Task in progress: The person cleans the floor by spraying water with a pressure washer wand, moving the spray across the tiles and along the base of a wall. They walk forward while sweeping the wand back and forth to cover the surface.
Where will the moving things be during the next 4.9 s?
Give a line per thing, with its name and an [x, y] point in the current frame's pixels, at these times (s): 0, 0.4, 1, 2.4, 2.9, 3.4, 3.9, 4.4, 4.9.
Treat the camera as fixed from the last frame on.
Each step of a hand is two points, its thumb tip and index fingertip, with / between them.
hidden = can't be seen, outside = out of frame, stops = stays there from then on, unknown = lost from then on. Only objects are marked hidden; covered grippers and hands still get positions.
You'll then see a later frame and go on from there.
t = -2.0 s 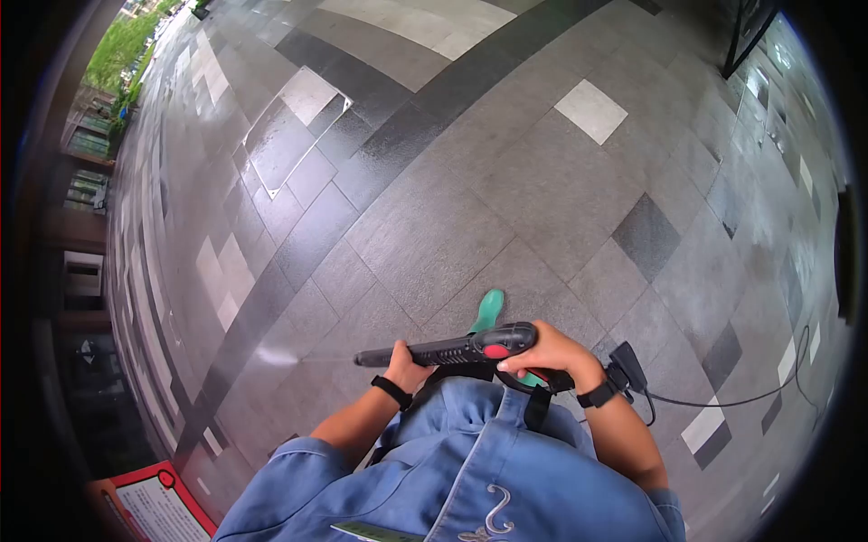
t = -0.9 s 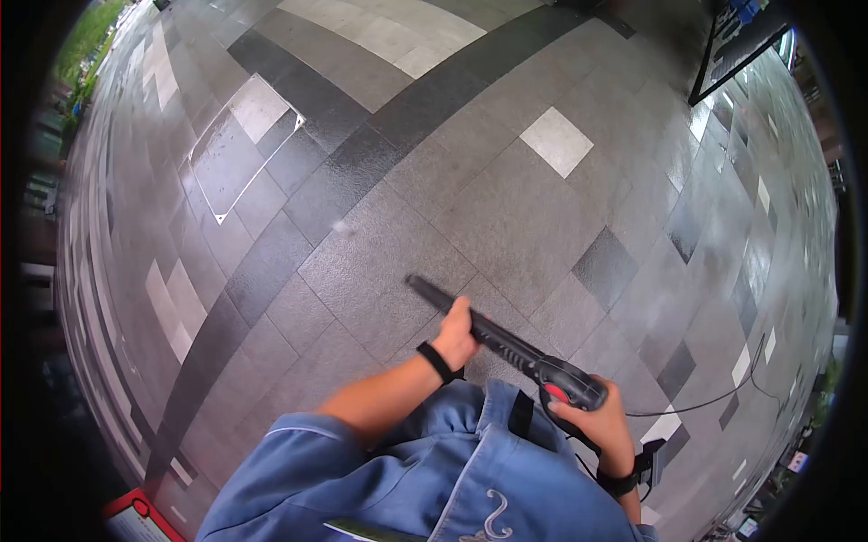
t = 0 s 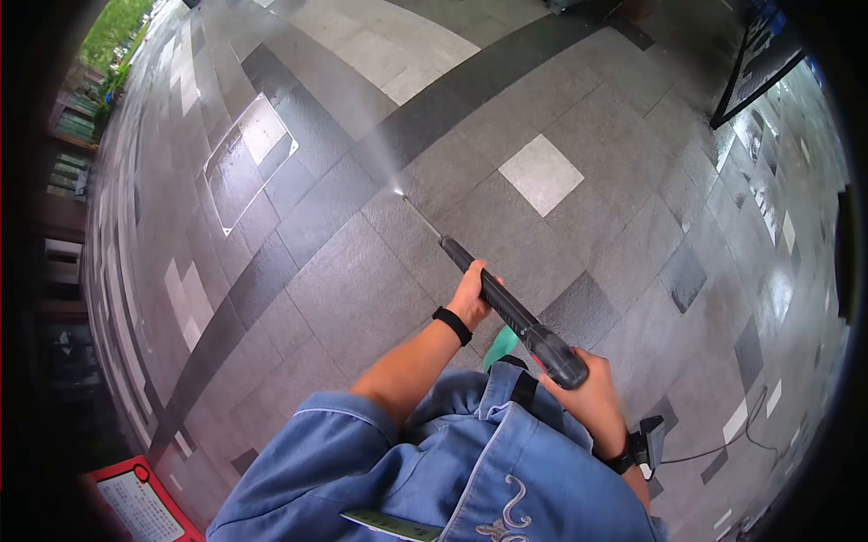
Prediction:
black pressure washer wand: [491, 289] [518, 275] [593, 219] [604, 25] [627, 43] outside [700, 15] outside outside
left hand: [484, 260]/[489, 274] [502, 249]/[505, 262] [587, 192]/[587, 204] [599, 21]/[603, 35] [606, 55]/[615, 63] outside [698, 13]/[699, 22] outside outside
right hand: [546, 379]/[558, 359] [581, 353]/[591, 336] [639, 318]/[653, 303] [658, 61]/[671, 61] [703, 48]/[698, 53] [725, 25]/[727, 28] [753, 59]/[752, 58] [708, 23]/[709, 21] [713, 40]/[717, 39]

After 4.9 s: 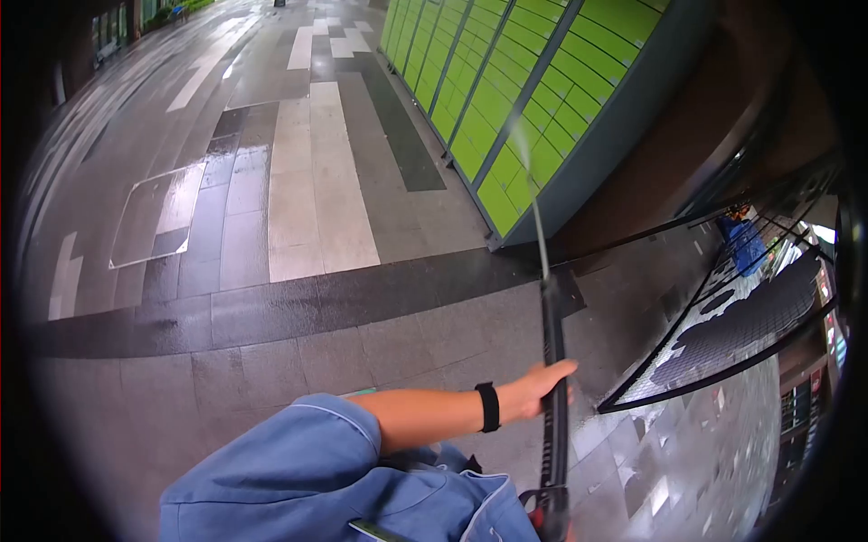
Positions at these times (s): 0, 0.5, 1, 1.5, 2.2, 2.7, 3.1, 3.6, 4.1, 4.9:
black pressure washer wand: [555, 379] [518, 341] [497, 324] [456, 270] [416, 303] [474, 325] [383, 291] [483, 344] [421, 329] [409, 353]
left hand: [573, 362]/[565, 373] [531, 325]/[526, 335] [509, 315]/[504, 323] [463, 264]/[460, 274] [418, 291]/[417, 301] [478, 311]/[477, 324] [380, 278]/[382, 289] [489, 327]/[489, 338] [419, 311]/[422, 320] [406, 333]/[409, 342]
right hand: [525, 510]/[544, 500] [516, 467]/[536, 457] [514, 410]/[520, 411] [483, 334]/[492, 334] [453, 364]/[462, 362] [481, 403]/[490, 399] [446, 352]/[449, 347] [497, 427]/[509, 424] [457, 402]/[465, 396] [459, 431]/[465, 422]

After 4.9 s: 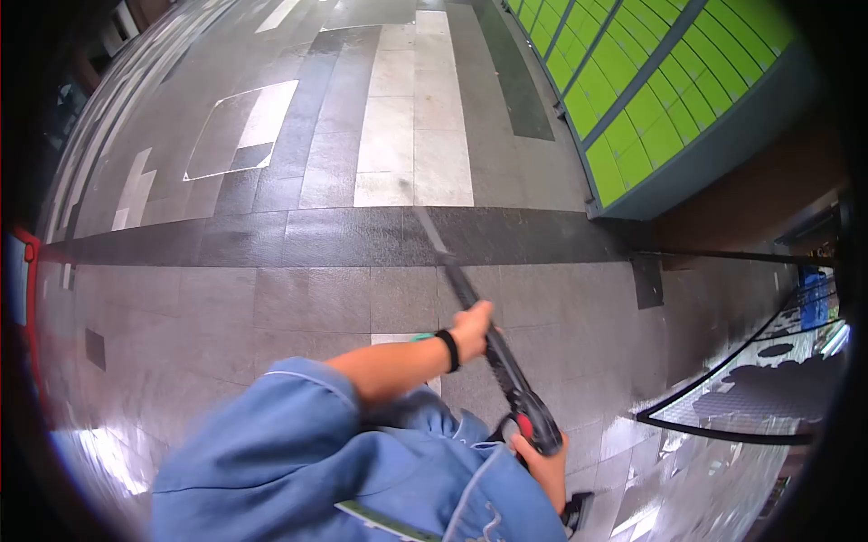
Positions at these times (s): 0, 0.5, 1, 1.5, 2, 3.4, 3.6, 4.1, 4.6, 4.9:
black pressure washer wand: [490, 336] [483, 356] [516, 414] [325, 364] [338, 369] [96, 335] [97, 359] [100, 420] [89, 414] [85, 387]
left hand: [491, 309]/[491, 316] [491, 330]/[490, 338] [531, 385]/[528, 390] [338, 341]/[345, 354] [368, 360]/[367, 379] [105, 324]/[111, 332] [106, 348]/[111, 355] [110, 416]/[116, 422] [97, 411]/[101, 416] [95, 384]/[101, 388]
right hand: [514, 439]/[523, 430] [515, 459]/[524, 450] [499, 516]/[511, 508] [368, 467]/[377, 458] [272, 475]/[290, 474] [90, 379]/[96, 376] [90, 405]/[95, 403] [89, 453]/[93, 454] [79, 440]/[83, 444] [75, 419]/[78, 421]

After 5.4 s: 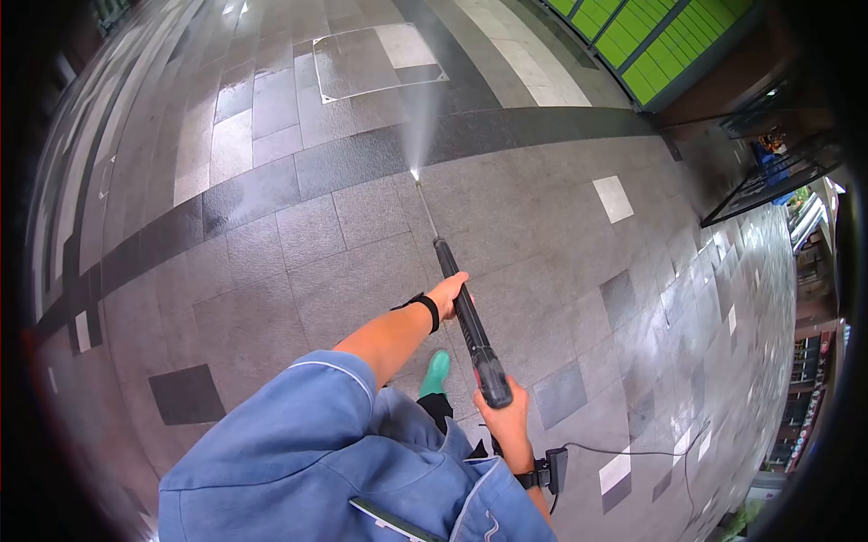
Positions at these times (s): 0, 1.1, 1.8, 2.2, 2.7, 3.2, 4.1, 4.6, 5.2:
black pressure washer wand: [461, 295] [392, 328] [441, 388] [264, 470] outside [181, 503] outside [131, 509] [114, 480]
left hand: [466, 274]/[465, 288] [393, 304]/[398, 315] [464, 358]/[465, 371] [266, 443]/[275, 444] [371, 521]/[382, 525] [180, 481]/[192, 483] [176, 538]/[184, 537] [127, 493]/[133, 494] [117, 466]/[121, 468]
right hand: [479, 392]/[491, 387] [467, 405]/[471, 391] [427, 513]/[446, 501] [341, 533]/[343, 517] outside outside/[215, 541] outside outside [119, 507]/[117, 496]

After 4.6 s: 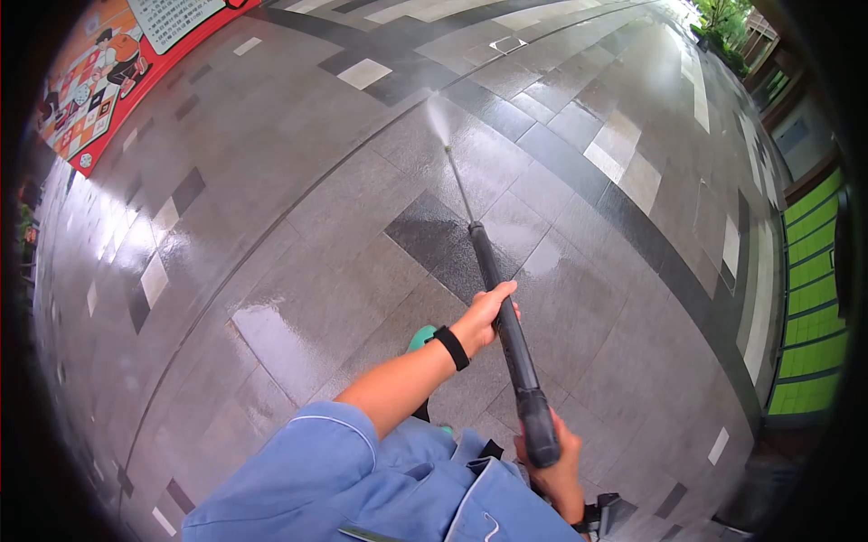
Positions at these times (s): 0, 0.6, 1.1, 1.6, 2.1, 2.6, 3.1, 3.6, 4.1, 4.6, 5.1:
black pressure washer wand: [503, 309] [424, 221] [453, 191] [522, 170] [470, 258] [676, 335] [644, 344] [661, 349] [643, 420] [572, 440] [603, 539]
left hand: [510, 286]/[507, 296] [424, 214]/[423, 222] [449, 191]/[451, 202] [526, 165]/[521, 174] [449, 258]/[458, 268] [677, 337]/[670, 345] [634, 347]/[624, 353] [663, 349]/[652, 356] [643, 415]/[636, 417] [563, 427]/[559, 434] [611, 540]/[600, 541]
right hand: [519, 442]/[541, 407] [464, 272]/[469, 256] [513, 217]/[514, 206] [520, 249]/[540, 221] [559, 273]/[556, 267] [660, 375]/[666, 376] [686, 409]/[684, 409] [660, 413]/[664, 413] [614, 470]/[619, 472] [593, 520]/[591, 511] outside

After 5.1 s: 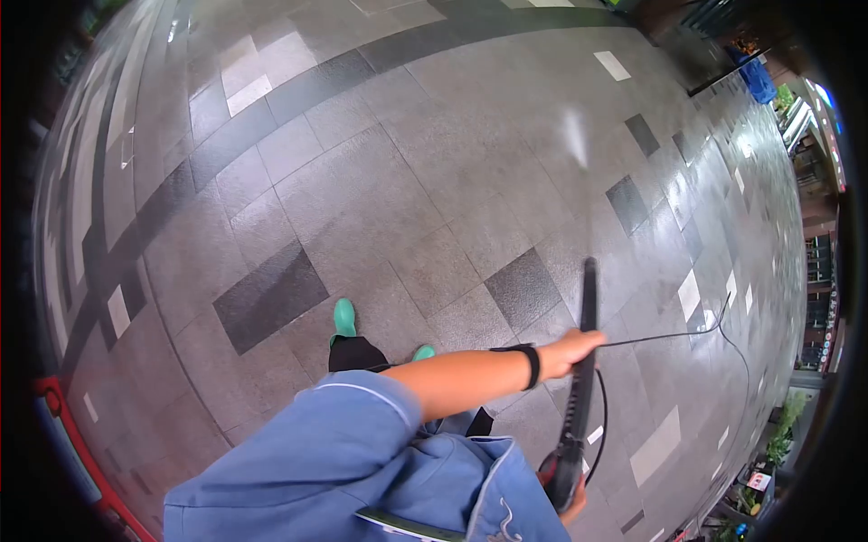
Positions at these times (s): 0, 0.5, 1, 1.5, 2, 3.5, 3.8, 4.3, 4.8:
black pressure washer wand: [585, 358] [387, 361] [353, 245] [299, 137] [254, 98] [272, 48] [189, 109] [293, 33] [151, 116]
left hand: [602, 336]/[595, 346] [388, 339]/[394, 344] [377, 223]/[384, 234] [321, 123]/[330, 133] [265, 99]/[274, 110] [290, 43]/[296, 50] [195, 113]/[203, 122] [321, 28]/[325, 35] [158, 116]/[165, 121]
right hand: [537, 473]/[561, 462] [473, 432]/[477, 413] [365, 369]/[385, 351] [280, 219]/[300, 202] [259, 94]/[276, 86] [240, 78]/[252, 70] [205, 86]/[214, 83] [239, 78]/[251, 69] [162, 98]/[168, 94]

